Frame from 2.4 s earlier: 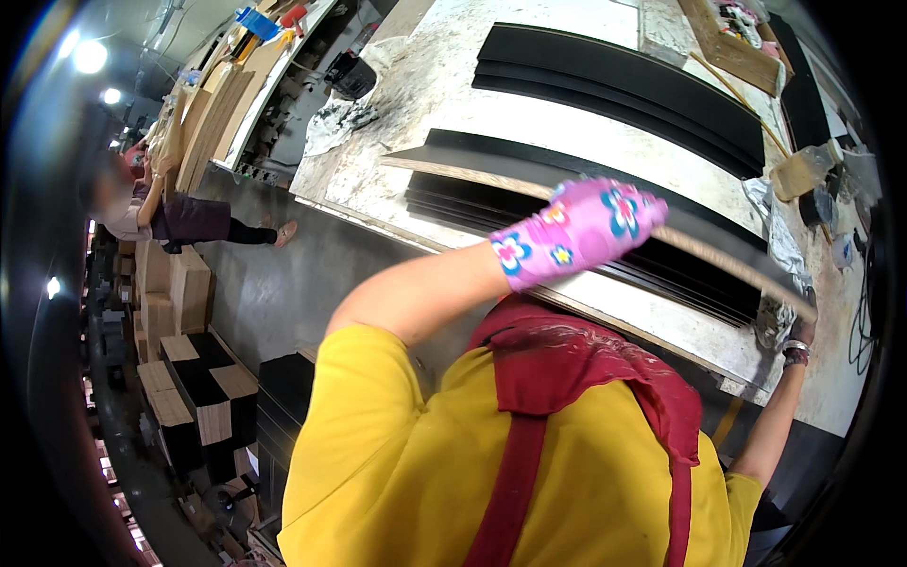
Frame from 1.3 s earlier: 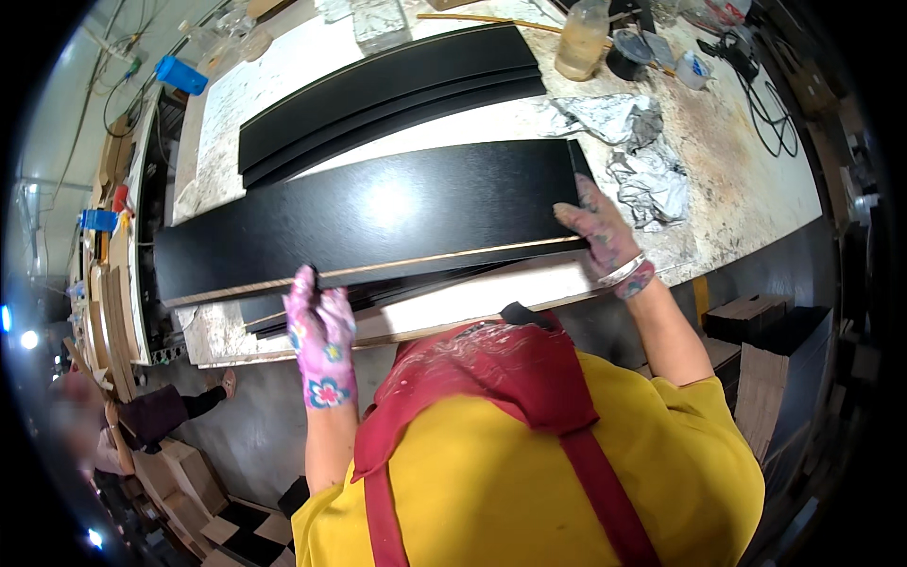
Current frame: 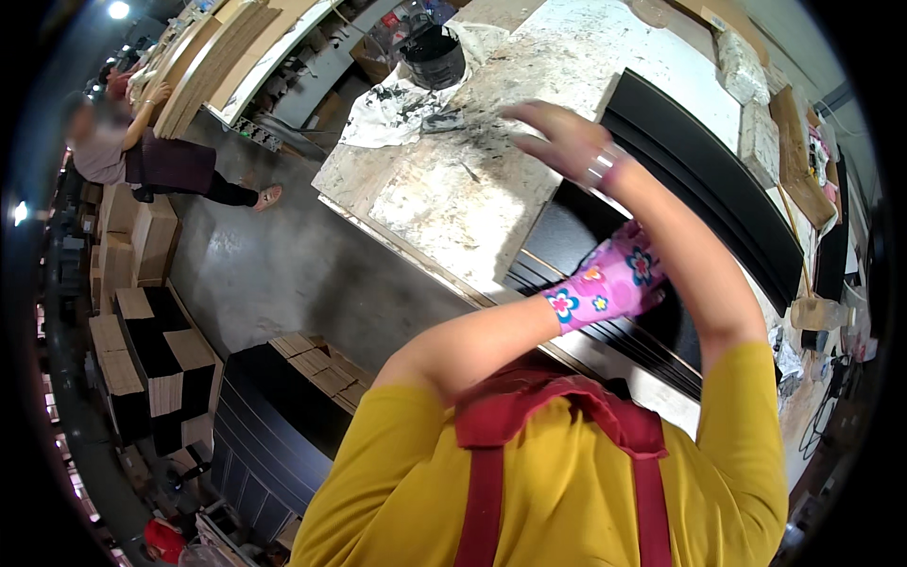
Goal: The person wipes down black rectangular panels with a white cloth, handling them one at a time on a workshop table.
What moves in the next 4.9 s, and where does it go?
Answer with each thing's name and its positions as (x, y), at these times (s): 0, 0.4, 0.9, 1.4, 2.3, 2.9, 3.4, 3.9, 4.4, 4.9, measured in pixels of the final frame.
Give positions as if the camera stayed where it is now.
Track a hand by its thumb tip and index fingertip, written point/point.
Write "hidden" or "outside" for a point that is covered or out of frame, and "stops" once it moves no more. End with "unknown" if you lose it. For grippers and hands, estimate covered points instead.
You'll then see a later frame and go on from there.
small dark sanding block: (441, 123) (447, 118) (790, 394) (772, 371) (695, 397) (636, 353) (620, 343) (564, 307) (521, 231) (519, 228)
left hand: (662, 295)/(679, 255) (663, 305)/(675, 275) (708, 326)/(715, 288) (716, 321)/(720, 294) (697, 304)/(711, 283) (704, 305)/(714, 279) (666, 277)/(665, 249) (664, 275)/(690, 238) (643, 351)/(681, 317) (642, 357)/(674, 308)
right hand: (521, 146)/(508, 115) (461, 122)/(451, 107) (793, 388)/(796, 378) (767, 383)/(773, 369) (693, 406)/(715, 399) (632, 366)/(664, 355) (607, 346)/(645, 329) (572, 326)/(587, 304) (509, 276)/(501, 267) (533, 243)/(522, 232)

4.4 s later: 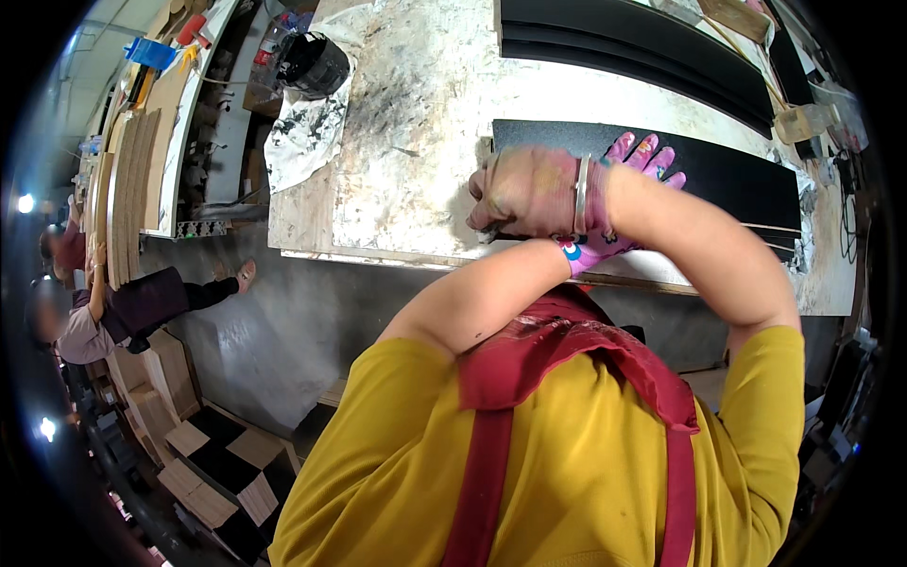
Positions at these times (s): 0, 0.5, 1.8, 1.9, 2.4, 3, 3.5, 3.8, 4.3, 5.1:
black grooved rectangular panel: (666, 184) (666, 184) (664, 159) (683, 160) (672, 197) (647, 191) stops
small dark sanding block: (485, 177) (482, 176) (809, 251) (809, 257) (800, 220) (804, 275) (528, 162) (474, 239) (400, 97) (344, 118)
left hand: (664, 236)/(685, 185) (665, 242)/(673, 180) (648, 119)/(616, 100) (661, 151)/(651, 131) (650, 239)/(662, 235) (641, 243)/(654, 235) (683, 250)/(705, 229) (691, 251)/(704, 225) (694, 248)/(709, 229) (673, 255)/(700, 238)
right hand: (496, 228)/(484, 223) (504, 183)/(486, 178) (813, 270)/(814, 257) (812, 274)/(813, 261) (803, 224)/(799, 213) (801, 279)/(800, 266) (565, 165)/(540, 151) (493, 227)/(480, 229) (402, 105)/(393, 89) (789, 218)/(797, 200)

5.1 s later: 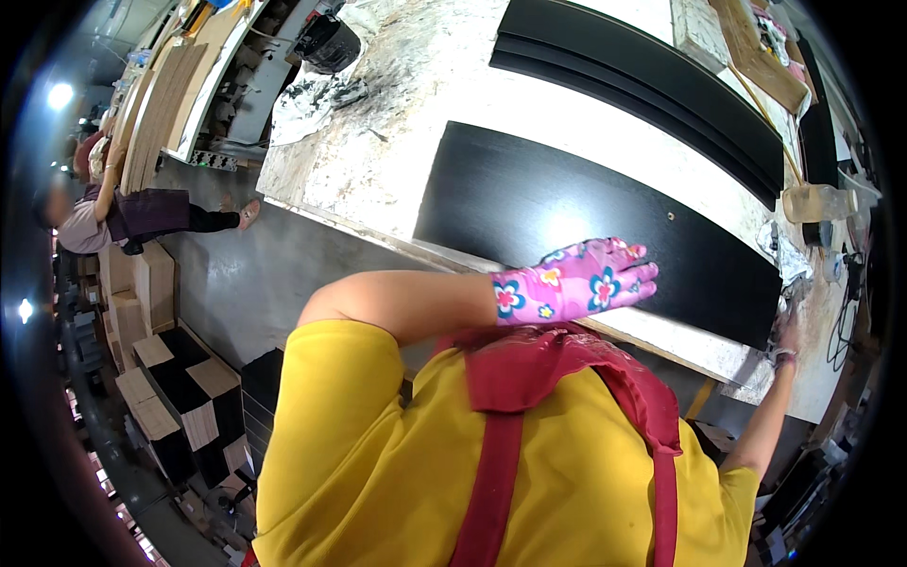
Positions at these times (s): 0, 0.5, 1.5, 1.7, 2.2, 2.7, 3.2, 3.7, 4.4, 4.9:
black grooved rectangular panel: (616, 234) (616, 234) (616, 234) (626, 236) (658, 211) (649, 238) (649, 238) (649, 238) hidden hidden
black grooved rectangular panel: (659, 74) (659, 74) (659, 74) (659, 74) (659, 74) (659, 74) (653, 79) (670, 75) (633, 232) (625, 222)
stained white cloth: (787, 258) (751, 278) (557, 37) (815, 155) (791, 402) (789, 364) (762, 222) (785, 252) (824, 403) (752, 288)
left hand: (614, 295)/(649, 287) (595, 276)/(639, 275) (624, 296)/(654, 271) (627, 280)/(656, 253) (657, 157)/(655, 146) (632, 96)/(628, 62) (519, 9)/(502, 19) outside (457, 163)/(464, 146) (441, 164)/(441, 141)
right hand: (780, 308)/(794, 293) (762, 334)/(787, 317) (598, 28)/(597, 8) unknown

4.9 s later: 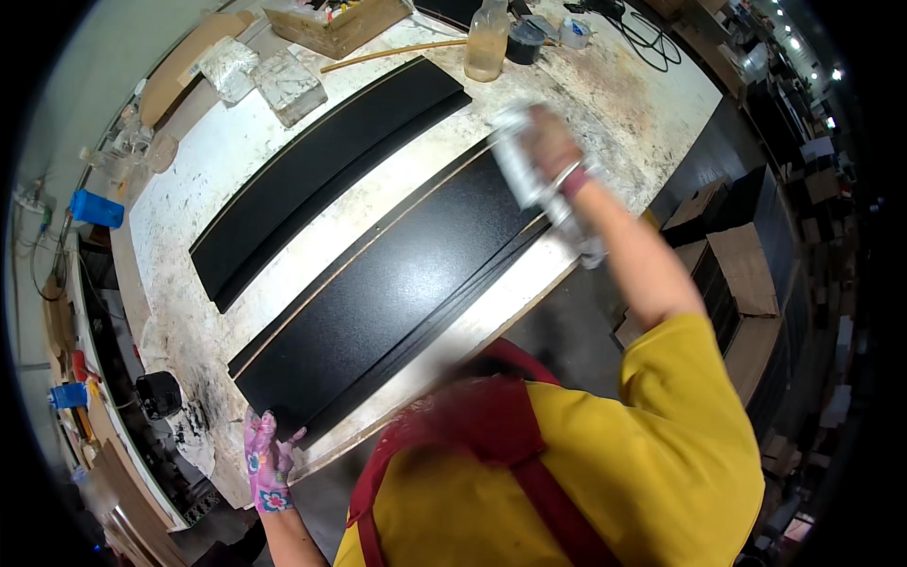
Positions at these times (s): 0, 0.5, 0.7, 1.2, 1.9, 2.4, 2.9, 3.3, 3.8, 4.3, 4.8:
black grooved rectangular panel: (404, 269) (414, 260) (425, 260) (408, 281) (401, 280) (403, 260) (387, 283) (397, 271) (412, 272) (428, 286) (424, 288)
stained white cloth: (531, 163) (482, 132) (621, 136) (633, 164) (400, 245) (298, 295) (466, 202) (467, 240) (574, 310) (548, 316) (613, 123)
left hand: (268, 410)/(257, 392) (254, 417)/(240, 402) (256, 417)/(246, 400) (266, 413)/(259, 395) (266, 398)/(274, 379) (261, 392)/(289, 377) (273, 424)/(272, 403) (333, 327)/(292, 286) (350, 283)/(336, 267) (374, 284)/(362, 256) (397, 291)/(380, 250)
right hand: (537, 139)/(540, 117) (508, 160)/(506, 144) (608, 112)/(617, 99) (633, 124)/(622, 102) (366, 296)/(355, 270) (270, 307)/(271, 282) (445, 194)/(448, 162) (461, 245)/(440, 213) (559, 306)/(551, 284) (538, 300)/(539, 281) (619, 84)/(632, 69)

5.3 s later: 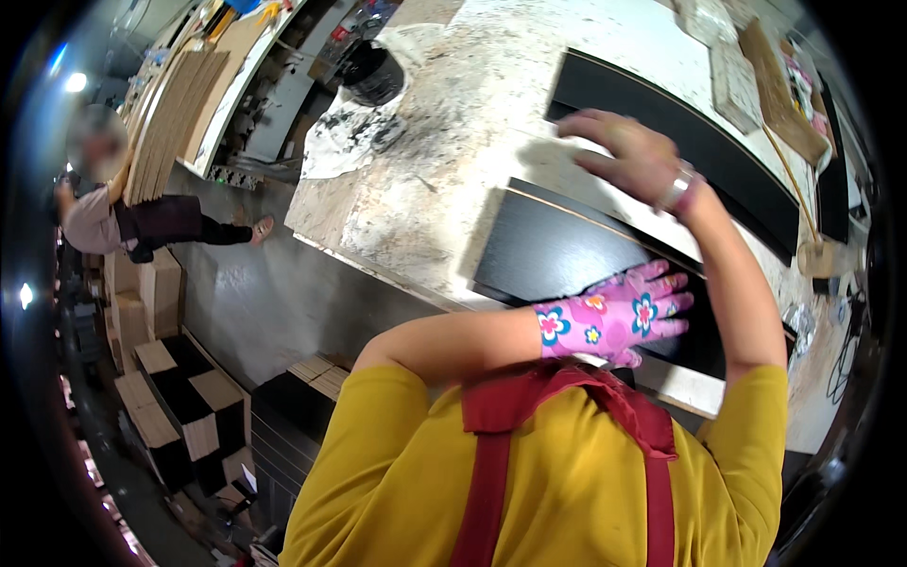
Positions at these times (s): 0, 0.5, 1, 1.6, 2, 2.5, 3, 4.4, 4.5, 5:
black grooved rectangular panel: (652, 276) (652, 276) (652, 276) (652, 276) (652, 276) (652, 276) (652, 276) (688, 325) (667, 329) (658, 335)
small dark sanding block: (387, 136) (393, 132) (471, 271) (541, 184) (742, 290) (793, 338) (788, 408) (797, 394) (790, 393) (764, 419)
left hand: (637, 367)/(683, 324) (632, 360)/(666, 321) (628, 346)/(667, 311) (630, 346)/(668, 308) (609, 338)/(652, 298) (601, 332)/(638, 275) (644, 306)/(678, 251) (641, 339)/(654, 331) (625, 351)/(645, 346) (608, 344)/(669, 301)
right hand: (586, 160)/(571, 132) (415, 131)/(393, 124) (497, 265)/(456, 258) (559, 203)/(551, 175) (741, 311)/(740, 277) (786, 349)/(792, 331) (782, 424)/(786, 401) (793, 409)/(794, 391) (788, 406)/(788, 389) (753, 428)/(764, 409)

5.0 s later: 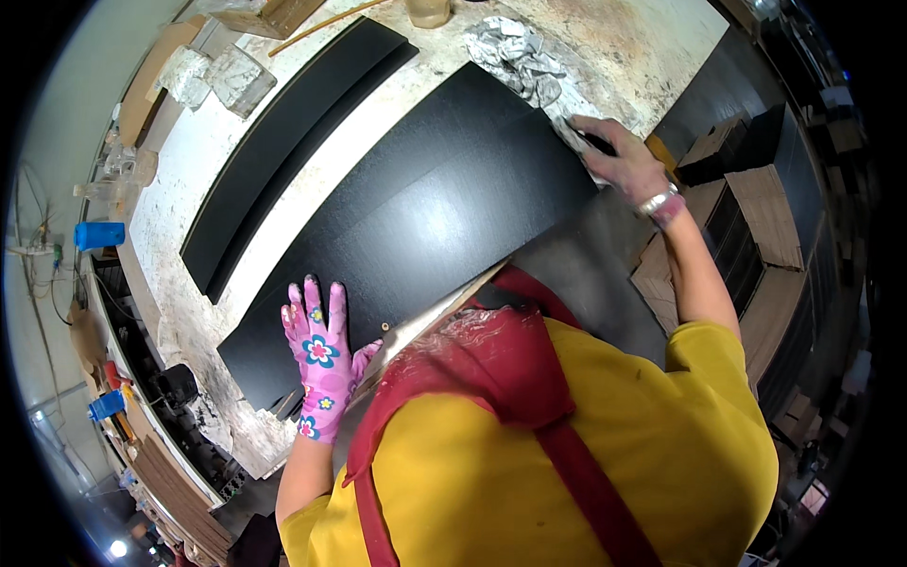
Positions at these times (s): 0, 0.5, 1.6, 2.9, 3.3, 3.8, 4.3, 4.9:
black grooved rectangular panel: (425, 255) (394, 256) (379, 226) (402, 239) stops
small dark sanding block: (581, 139) (557, 177) (194, 305) (365, 199) (204, 383) (224, 385) stops
stained white cloth: (527, 68) (527, 68) (527, 68) (527, 68) (527, 68) (527, 68) (582, 93) (625, 139)
left hand: (372, 343)/(335, 283) (383, 327)/(349, 275) (382, 323)/(339, 278) (319, 314)/(289, 268) (364, 325)/(321, 279) (322, 283)/(286, 237) (322, 244)/(295, 212) (320, 241)/(294, 210)
right hand: (591, 157)/(577, 128) (565, 204)/(528, 162) (203, 298)/(190, 307) (365, 232)/(354, 177) (208, 388)/(197, 370) (487, 25)/outside (596, 96)/(604, 80) (600, 93)/(609, 79)

